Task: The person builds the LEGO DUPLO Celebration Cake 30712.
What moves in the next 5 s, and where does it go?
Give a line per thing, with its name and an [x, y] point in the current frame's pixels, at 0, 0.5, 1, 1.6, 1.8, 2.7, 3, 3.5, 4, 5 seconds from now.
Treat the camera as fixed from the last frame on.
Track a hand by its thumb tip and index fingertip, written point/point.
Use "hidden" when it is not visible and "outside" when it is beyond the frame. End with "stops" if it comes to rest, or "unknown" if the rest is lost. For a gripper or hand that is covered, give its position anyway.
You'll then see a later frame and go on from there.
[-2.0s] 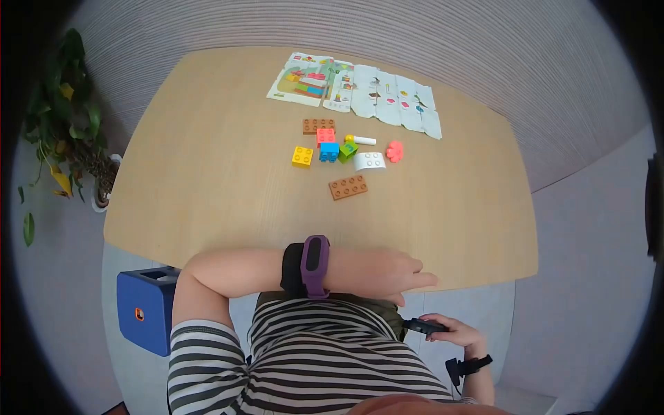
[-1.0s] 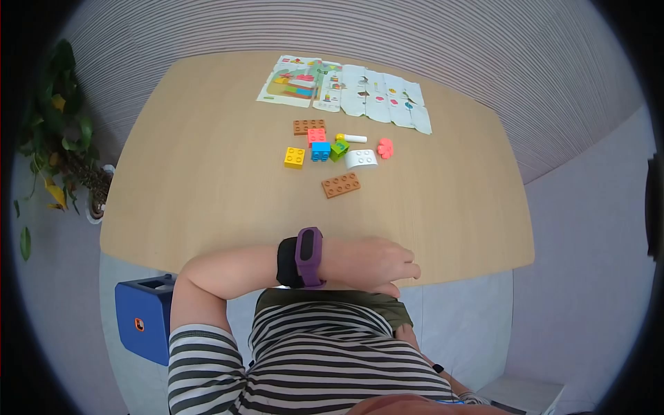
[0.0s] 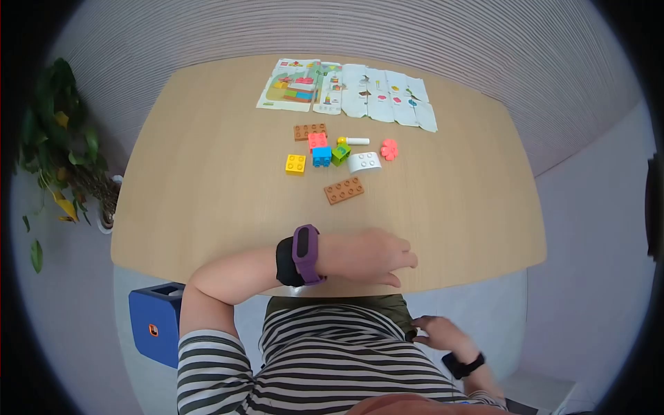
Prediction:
left hand: [396, 284]/[409, 265] [313, 77]/[307, 55] [304, 77]/[291, 59] [303, 74]/[289, 54] [302, 74]/[287, 56] [301, 79]/[286, 61] unknown
right hand: [414, 338]/[413, 323] [393, 104]/[398, 80] [368, 89]/[376, 66] [364, 83]/[372, 60] [362, 85]/[369, 61] [365, 90]/[369, 65] unknown

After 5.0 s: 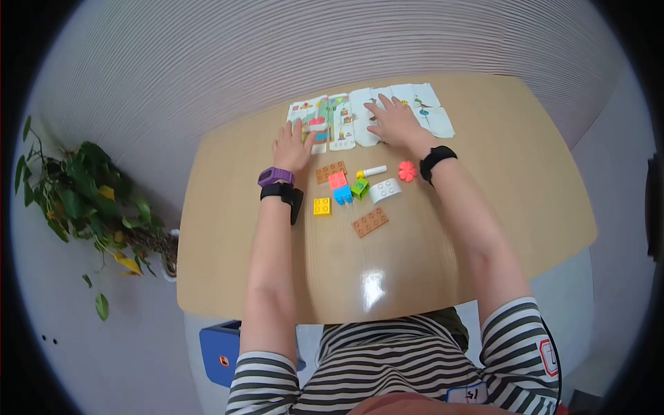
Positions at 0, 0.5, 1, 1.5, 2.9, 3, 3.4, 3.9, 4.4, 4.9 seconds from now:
blue 2x2 Duplo brick: [342, 195] [342, 195] [342, 195] [342, 195] [355, 221] [355, 220] [355, 219] [352, 217] [354, 218] [363, 220]
left hand: [314, 134]/[298, 120] [331, 198]/[325, 173] [364, 236]/[357, 226] [364, 233]/[359, 222] [346, 222]/[357, 209] [346, 221]/[358, 209] [346, 221]/[358, 211] [351, 225]/[346, 212] [345, 226]/[359, 207] [359, 227]/[369, 207]
right hand: [369, 129]/[366, 105] [398, 159]/[383, 147] [388, 220]/[382, 217] [392, 225]/[391, 221] [395, 221]/[391, 216] [395, 221]/[391, 215] [394, 221]/[390, 216] [397, 221]/[393, 217] [395, 221]/[391, 217] [387, 226]/[386, 222]

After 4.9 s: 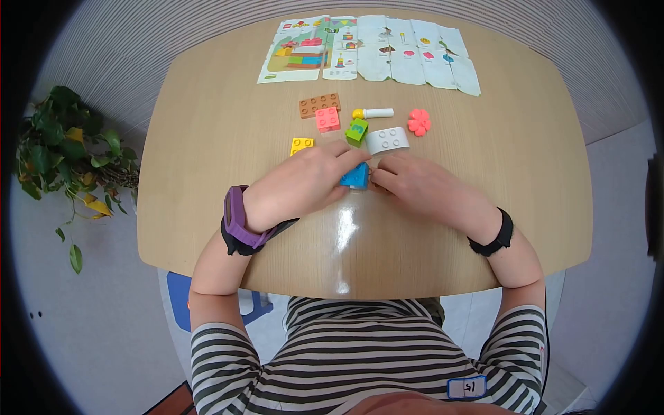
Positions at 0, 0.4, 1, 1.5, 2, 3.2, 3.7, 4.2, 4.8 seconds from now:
brown 2x4 Duplo plate: [370, 177] [369, 180] [364, 182] [359, 184] [351, 184] hidden hidden hidden hidden
blue 2x2 Duplo brick: [355, 176] [353, 178] [361, 181] [351, 185] [345, 187] [356, 187] hidden hidden hidden
coral pink 2x2 Duplo brick: [327, 119] [327, 119] [327, 119] [327, 119] [325, 119] [375, 185] [374, 186] [373, 185] [369, 183]
left hand: [348, 188]/[365, 163] [343, 191]/[349, 167] [348, 193]/[356, 171] [335, 193]/[333, 177] [324, 184]/[327, 177] [342, 195]/[344, 176] [355, 198]/[349, 177] stops
right hand: [385, 190]/[384, 184] [390, 187]/[388, 178] [385, 188]/[385, 182] [392, 186]/[388, 178] [334, 125]/[326, 110] [384, 187]/[375, 175] [379, 189]/[376, 175] [376, 196]/[373, 175] [379, 185]/[375, 175]

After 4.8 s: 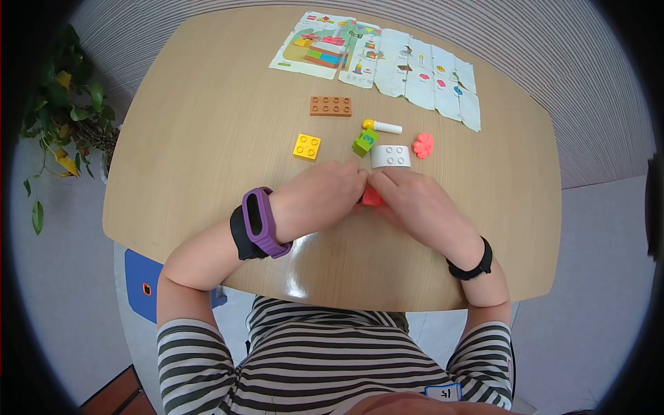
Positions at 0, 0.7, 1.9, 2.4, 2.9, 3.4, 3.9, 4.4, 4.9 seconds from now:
blue 2x2 Duplo brick: hidden hidden [355, 186] [358, 183] [355, 182] [340, 188] hidden hidden hidden
coral pink 2x2 Duplo brick: [371, 195] [366, 179] [366, 187] [368, 185] [368, 185] [353, 181] [356, 181] [355, 181] [362, 179]
left hand: [354, 208]/[349, 185] [348, 194]/[347, 171] [346, 191]/[353, 172] [344, 190]/[357, 170] [346, 191]/[360, 170] [332, 187]/[331, 169] [344, 187]/[345, 167] [345, 188]/[346, 168] [352, 188]/[353, 168]
right hand: [383, 199]/[382, 189] [387, 198]/[389, 192] [381, 195]/[379, 185] [383, 195]/[379, 183] [379, 195]/[382, 185] [378, 202]/[368, 185] [381, 205]/[365, 184] [380, 202]/[367, 184] [386, 188]/[381, 184]

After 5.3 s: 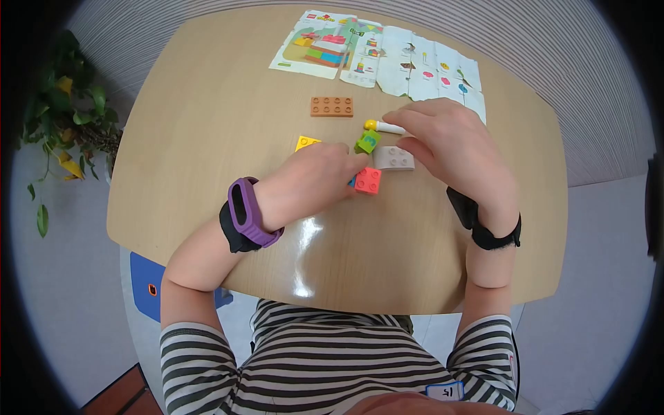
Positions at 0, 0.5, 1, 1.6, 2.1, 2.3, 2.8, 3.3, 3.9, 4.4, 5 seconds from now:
blue 2x2 Duplo brick: [353, 182] [350, 184] [351, 186] [344, 183] [344, 183] [344, 183] [337, 185] [343, 187] [341, 187] [344, 185] hidden
lime green 2x2 Duplo brick: [367, 142] [365, 147] [368, 149] [370, 141] [369, 152] [366, 160] [355, 175] [349, 175] stops
left hand: [352, 192]/[356, 168] [352, 193]/[355, 169] [353, 194]/[348, 168] [365, 164]/[356, 133] [366, 164]/[363, 136] [365, 177]/[362, 142] [337, 191]/[338, 158] [333, 189]/[335, 165] [341, 186]/[339, 158] [337, 182]/[334, 157] [350, 190]/[341, 165]
right hand: [410, 145]/[396, 121] [384, 162]/[370, 143] [386, 162]/[383, 145] [381, 154]/[384, 139] [379, 170]/[384, 144] [377, 182]/[377, 153] [364, 190]/[359, 163] [357, 192]/[357, 164] [351, 189]/[356, 163] [356, 187]/[357, 161] [353, 186]/[358, 167]

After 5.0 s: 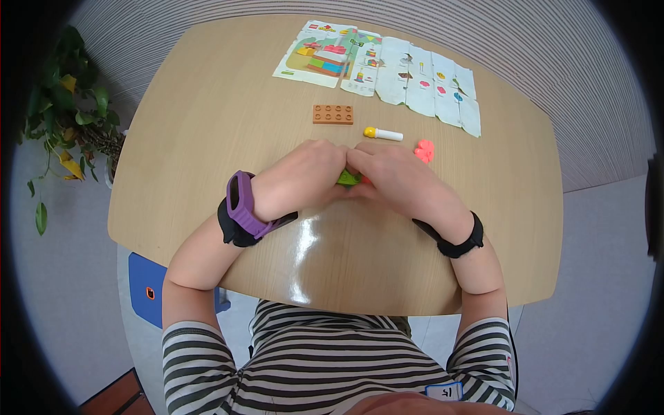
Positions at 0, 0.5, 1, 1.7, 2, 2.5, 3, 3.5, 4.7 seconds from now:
yellow 2x2 Duplo brick: [305, 146] [305, 146] [305, 146] [305, 146] [305, 146] [318, 143] [331, 139] [346, 135] [372, 123]
left hand: [350, 193]/[342, 170] [348, 194]/[334, 175] [338, 193]/[332, 171] [342, 195]/[339, 170] [341, 196]/[340, 171] [330, 192]/[335, 161] [311, 159]/[318, 151] [342, 141]/[347, 119] [372, 137]/[367, 111]
right hand: [354, 189]/[359, 171] [351, 190]/[354, 172] [351, 147]/[338, 115] [352, 156]/[341, 134] [352, 155]/[340, 132] [374, 175]/[361, 150] [387, 172]/[382, 149] [380, 164]/[371, 132] [373, 142]/[385, 119]

